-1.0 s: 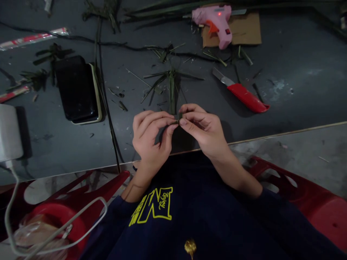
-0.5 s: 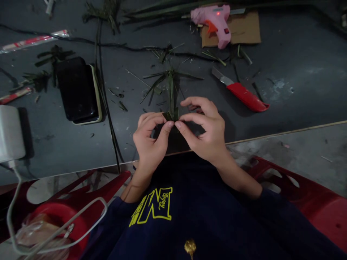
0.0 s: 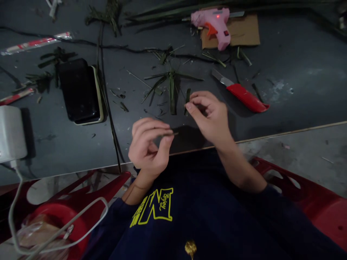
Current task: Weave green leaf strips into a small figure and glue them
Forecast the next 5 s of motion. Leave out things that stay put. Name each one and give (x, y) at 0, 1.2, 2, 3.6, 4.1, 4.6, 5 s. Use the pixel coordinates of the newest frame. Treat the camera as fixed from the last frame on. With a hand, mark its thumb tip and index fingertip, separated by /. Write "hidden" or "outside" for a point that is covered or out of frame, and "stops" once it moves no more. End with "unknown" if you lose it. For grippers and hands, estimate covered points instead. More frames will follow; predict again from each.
short green leaf strip: (170, 134) (177, 116) (183, 123) (181, 122) (164, 129) (167, 115) (175, 109)
left hand: (174, 129)/(171, 133) (176, 119)/(180, 117) (181, 126)/(187, 123) (178, 125)/(185, 122) (163, 127)/(167, 124) (160, 107)/(156, 110) (162, 120)/(166, 111)
right hand: (187, 101)/(186, 104) (183, 115)/(177, 115) (189, 122)/(185, 127) (188, 119)/(185, 122) (194, 104)/(190, 109) (184, 116)/(182, 110) (185, 112)/(187, 118)

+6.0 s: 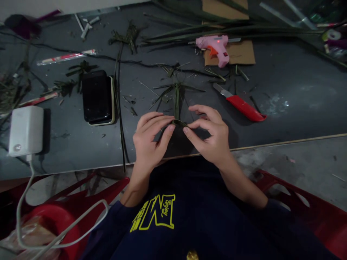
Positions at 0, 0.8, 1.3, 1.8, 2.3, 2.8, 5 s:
short green leaf strip: (179, 122) (183, 126) (183, 128) (183, 126) (178, 126) (180, 125) (187, 134)
left hand: (173, 125)/(177, 121) (183, 137)/(182, 131) (184, 136)/(182, 132) (178, 128)/(180, 126) (175, 127)/(180, 124) (175, 128)/(184, 124) unknown
right hand: (186, 127)/(185, 130) (193, 125)/(190, 126) (195, 125)/(192, 125) (194, 127)/(192, 123) (183, 126)/(181, 125) (182, 126)/(181, 127) (190, 134)/(186, 135)

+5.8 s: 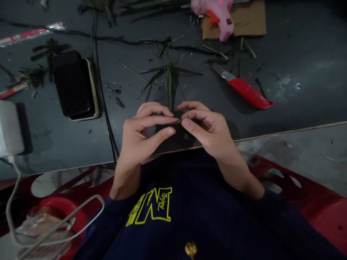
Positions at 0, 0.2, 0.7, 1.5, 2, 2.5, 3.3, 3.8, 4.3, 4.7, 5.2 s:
short green leaf strip: (178, 121) (175, 120) (167, 70) (163, 82) (165, 85) (167, 87) (167, 90) (167, 89) stops
left hand: (177, 126)/(180, 123) (175, 121)/(175, 122) (167, 70)/(161, 79) (162, 84)/(163, 85) (163, 89)/(164, 91) (165, 89)/(165, 90) (166, 90)/(167, 88) (163, 87)/(163, 90) (164, 90)/(163, 92) (164, 89)/(164, 90) (165, 89)/(162, 93)
right hand: (176, 122)/(176, 126) (176, 119)/(175, 122) (161, 77)/(165, 80) (163, 86)/(163, 84) (165, 86)/(166, 89) (169, 89)/(167, 90) (167, 92)/(168, 93) (166, 92)/(167, 90) (165, 89)/(166, 91) stops

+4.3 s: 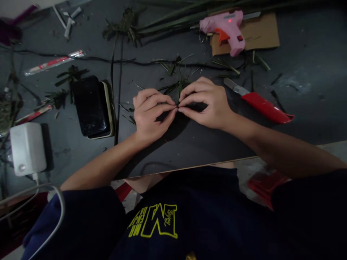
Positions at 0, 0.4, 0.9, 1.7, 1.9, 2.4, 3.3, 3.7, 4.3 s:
right hand: (177, 109)/(177, 110) (178, 106)/(177, 107) (178, 106)/(176, 108) (178, 105)/(175, 107) (177, 106)/(175, 105) (178, 103)/(176, 106) (179, 103)/(178, 106) (179, 106)/(175, 103) (178, 104)/(177, 105)

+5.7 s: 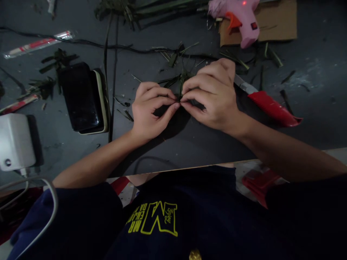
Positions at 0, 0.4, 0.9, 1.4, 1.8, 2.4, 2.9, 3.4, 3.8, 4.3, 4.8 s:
short green leaf strip: (179, 101) (177, 97) (179, 97) (179, 100) (180, 105) (178, 104) (178, 105) (175, 103) (178, 101) (173, 99) (167, 103)
left hand: (183, 107)/(177, 108) (177, 102)/(176, 105) (177, 103)/(176, 101) (176, 107)/(174, 104) (177, 107)/(174, 108) (178, 108)/(175, 105) (174, 108)/(170, 108) (171, 104)/(163, 102) (176, 105)/(170, 102) (173, 104)/(172, 101) (170, 110)/(170, 104)
right hand: (180, 100)/(182, 102) (179, 103)/(179, 98) (182, 98)/(179, 100) (183, 98)/(181, 99) (182, 103)/(182, 105) (180, 101)/(180, 101) (176, 101)/(179, 105) (179, 101)/(182, 100) (180, 100)/(180, 102) (182, 94)/(183, 96) (197, 78)/(193, 81)

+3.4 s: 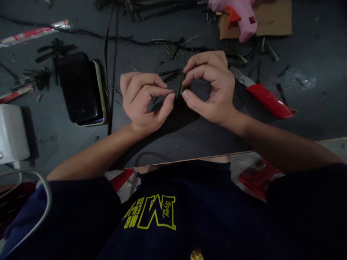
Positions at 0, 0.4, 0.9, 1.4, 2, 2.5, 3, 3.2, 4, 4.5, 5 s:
short green leaf strip: (176, 93) (178, 91) (174, 89) (168, 92) (168, 86) (174, 75) (177, 85) (180, 83) (181, 95) (178, 95) (183, 99)
left hand: (172, 94)/(164, 94) (177, 94)/(171, 94) (174, 94)/(173, 91) (171, 98)/(171, 93) (163, 85)/(167, 89) (154, 80)/(165, 76) (173, 88)/(169, 84) (171, 95)/(173, 84) (179, 91)/(170, 92) (170, 96)/(169, 91) unknown
right hand: (180, 90)/(183, 90) (181, 89)/(181, 92) (183, 83)/(184, 86) (199, 65)/(194, 71) (210, 63)/(204, 36) (181, 90)/(185, 97) (179, 89)/(179, 88) (186, 84)/(187, 84) (186, 94)/(184, 99) (181, 93)/(183, 100) (183, 96)/(183, 99)

